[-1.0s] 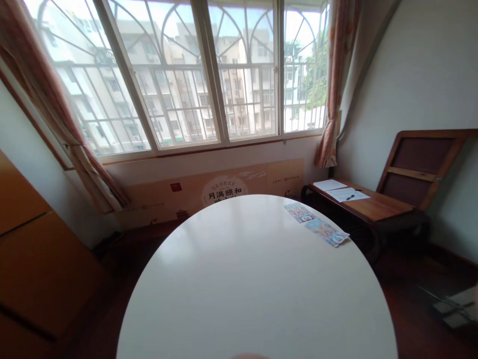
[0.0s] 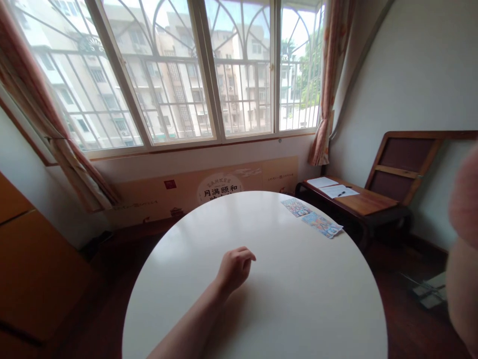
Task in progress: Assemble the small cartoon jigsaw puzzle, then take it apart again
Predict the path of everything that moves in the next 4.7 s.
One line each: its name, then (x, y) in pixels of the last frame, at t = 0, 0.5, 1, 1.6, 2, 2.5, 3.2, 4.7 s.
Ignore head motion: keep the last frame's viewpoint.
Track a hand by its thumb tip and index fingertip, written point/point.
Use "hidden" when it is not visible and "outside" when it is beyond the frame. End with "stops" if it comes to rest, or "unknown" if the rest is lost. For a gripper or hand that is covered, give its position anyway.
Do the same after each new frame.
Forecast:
small cartoon jigsaw puzzle: (296, 207) (296, 207) (293, 207) (261, 228) (252, 265) (254, 262) stops
blue Bluey cartoon picture card: (323, 224) (323, 224) (323, 224) (323, 224) (323, 224) (321, 224) (322, 226) outside
left hand: (247, 259)/(256, 264) (243, 262)/(253, 263) (240, 261)/(249, 262) (234, 251)/(242, 250) (245, 257)/(245, 245) (258, 267)/(255, 249) (258, 284)/(261, 256) (256, 264)/(252, 249)

